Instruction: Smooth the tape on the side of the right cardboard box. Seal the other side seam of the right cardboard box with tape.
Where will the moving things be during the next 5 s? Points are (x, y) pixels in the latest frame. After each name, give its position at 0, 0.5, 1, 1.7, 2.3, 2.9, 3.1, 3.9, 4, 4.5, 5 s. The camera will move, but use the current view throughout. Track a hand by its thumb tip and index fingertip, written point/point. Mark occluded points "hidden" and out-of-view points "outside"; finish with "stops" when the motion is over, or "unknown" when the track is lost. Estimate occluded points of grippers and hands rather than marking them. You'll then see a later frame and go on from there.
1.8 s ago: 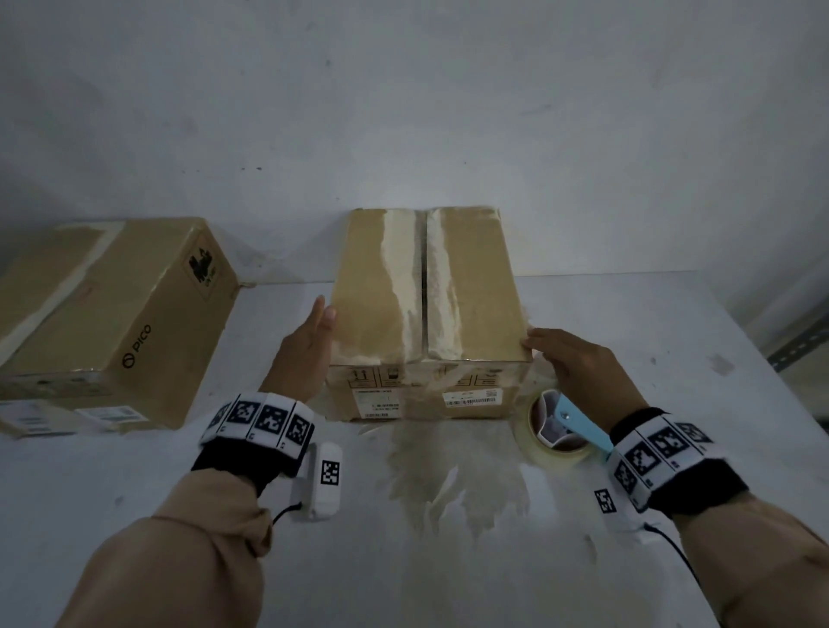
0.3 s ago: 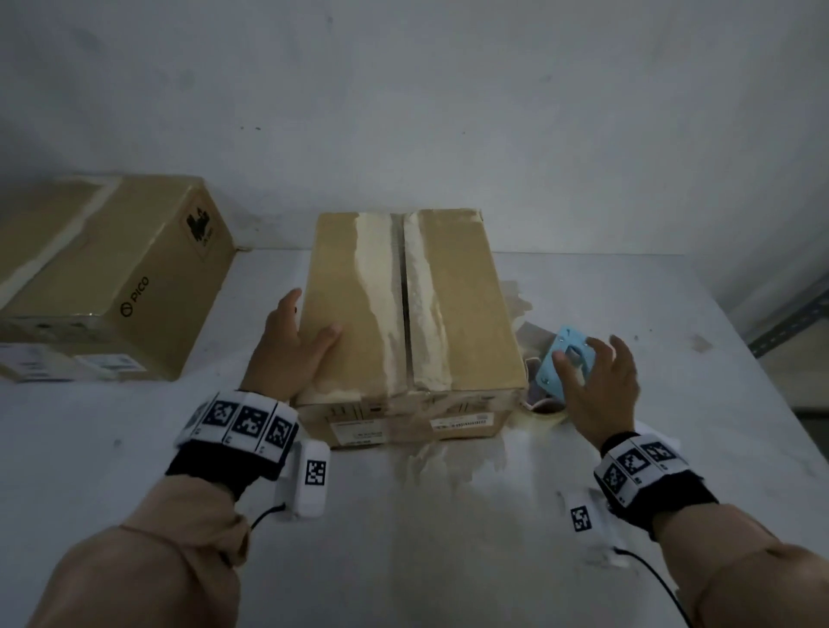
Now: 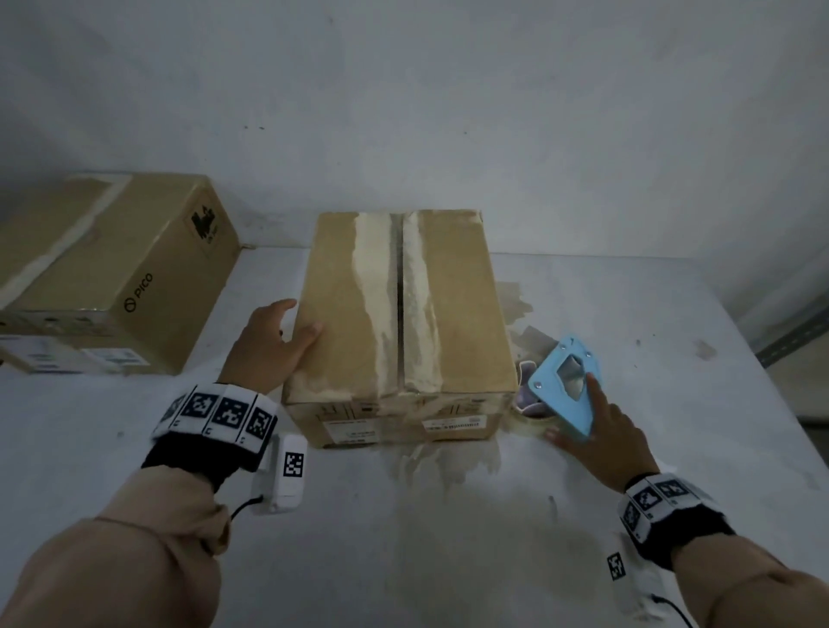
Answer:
blue tape dispenser with clear tape roll: (557, 387) (611, 278) (513, 167) (431, 101) (411, 143) (397, 137) (399, 143) (410, 170) (408, 171) (409, 178) (411, 180)
left hand: (319, 318)/(296, 295) (309, 295)/(298, 268) (314, 296)/(304, 263) (326, 229)/(329, 252) (357, 209)/(365, 219) (361, 214)/(368, 215) (365, 214)/(369, 217) (342, 227)/(344, 233) (342, 229)/(344, 234) (352, 243)/(347, 238) (343, 246)/(350, 259)
right hand: (544, 431)/(590, 378) (598, 317)/(631, 289) (513, 200)/(535, 203) (478, 94)/(454, 158) (455, 140)/(456, 153) (427, 161)/(444, 129) (424, 165)/(445, 146) (436, 180)/(451, 168) (435, 180)/(450, 168) (435, 189)/(449, 173) (437, 191)/(451, 175)

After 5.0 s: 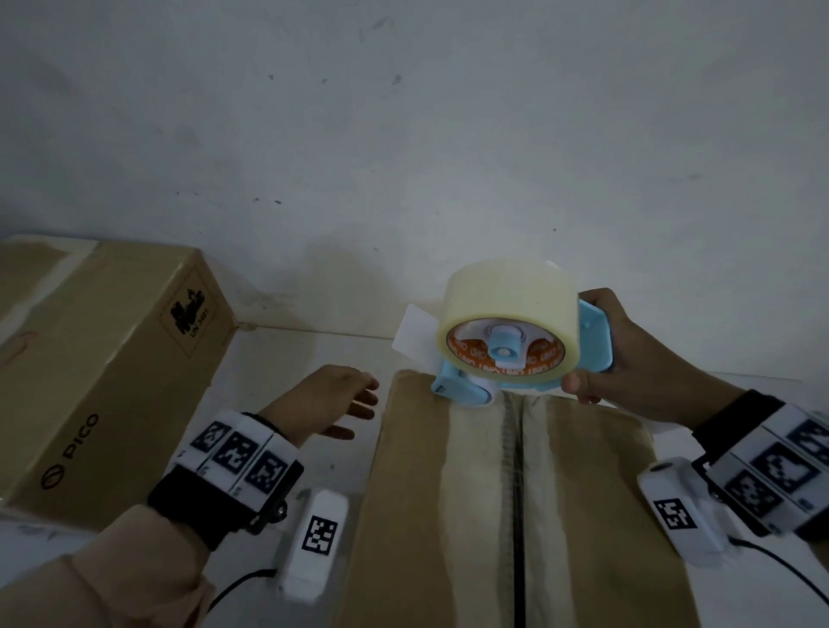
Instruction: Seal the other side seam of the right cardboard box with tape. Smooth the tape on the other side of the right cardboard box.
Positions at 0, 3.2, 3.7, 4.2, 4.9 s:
cardboard box with torn centre seam: (518, 515) hidden hidden (419, 540) (384, 531)
blue tape dispenser with clear tape roll: (514, 337) outside outside outside outside
right hand: (575, 381)/(562, 316) outside outside outside/(793, 565) (765, 617)/(734, 569)

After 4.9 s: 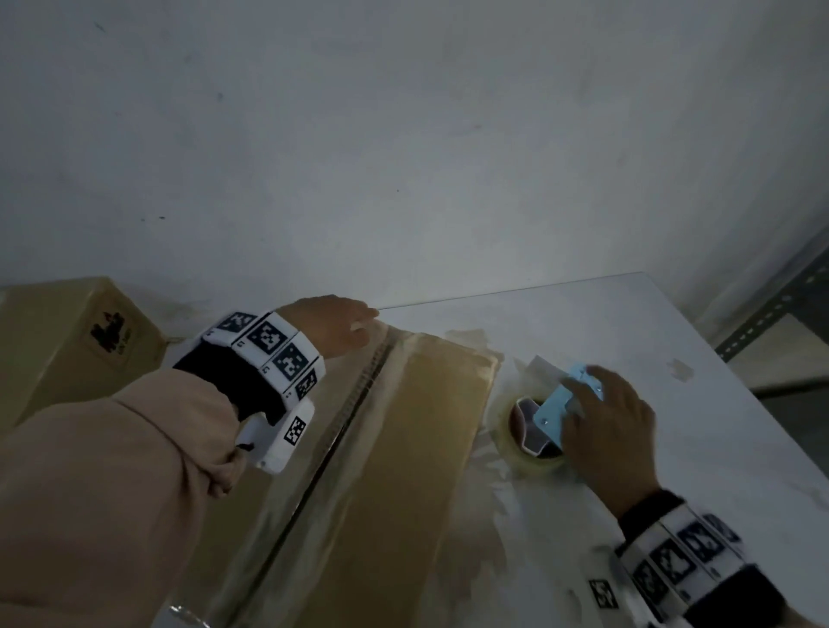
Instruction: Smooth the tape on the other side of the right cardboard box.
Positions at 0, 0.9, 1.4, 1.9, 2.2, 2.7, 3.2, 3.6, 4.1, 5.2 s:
cardboard box with torn centre seam: (330, 473) (356, 459) (365, 466) stops
left hand: (368, 333)/(374, 313) (355, 305)/(360, 324) (327, 327)/(318, 333) (318, 334)/(314, 338) (316, 334)/(311, 339) (321, 336)/(311, 340) (318, 337)/(314, 332) (316, 338)/(324, 330) (352, 377)/(360, 336) (316, 516)/(315, 425)
right hand: (570, 420)/(561, 402) (435, 363)/(464, 356) (431, 351)/(460, 318) (449, 381)/(448, 331) (426, 373)/(461, 322) (423, 365)/(454, 337) (433, 356)/(487, 316) (427, 366)/(468, 331) (389, 386)/(406, 324) (422, 360)/(435, 320)

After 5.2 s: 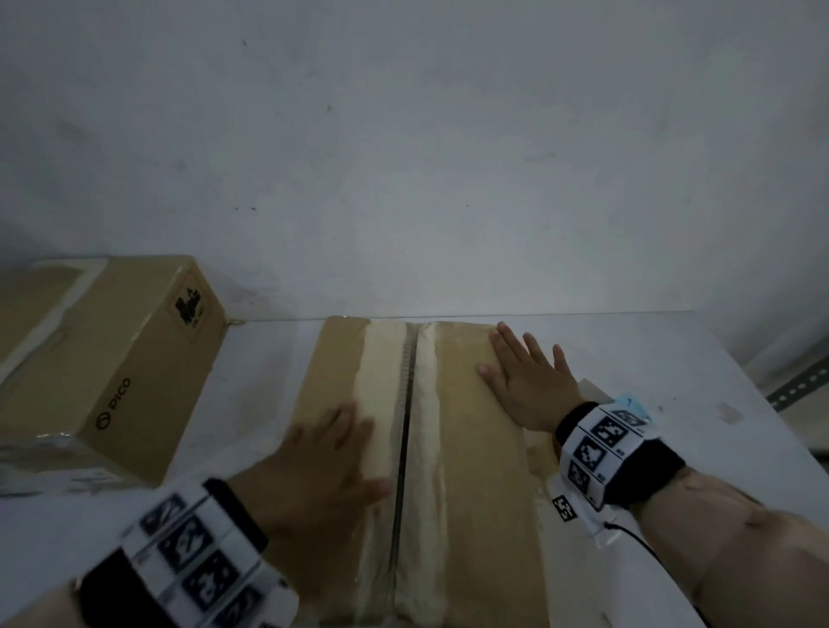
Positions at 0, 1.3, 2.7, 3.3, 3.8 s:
cardboard box with torn centre seam: (404, 469) (391, 447) (357, 399) (288, 375) (257, 369)
left hand: (400, 485)/(377, 412) (429, 544)/(406, 440) (342, 471)/(330, 399) (254, 407)/(255, 357) (241, 392)/(214, 351)
right hand: (479, 365)/(492, 330) (467, 374)/(483, 335) (424, 478)/(425, 396) (327, 412)/(366, 348) (273, 399)/(319, 352)

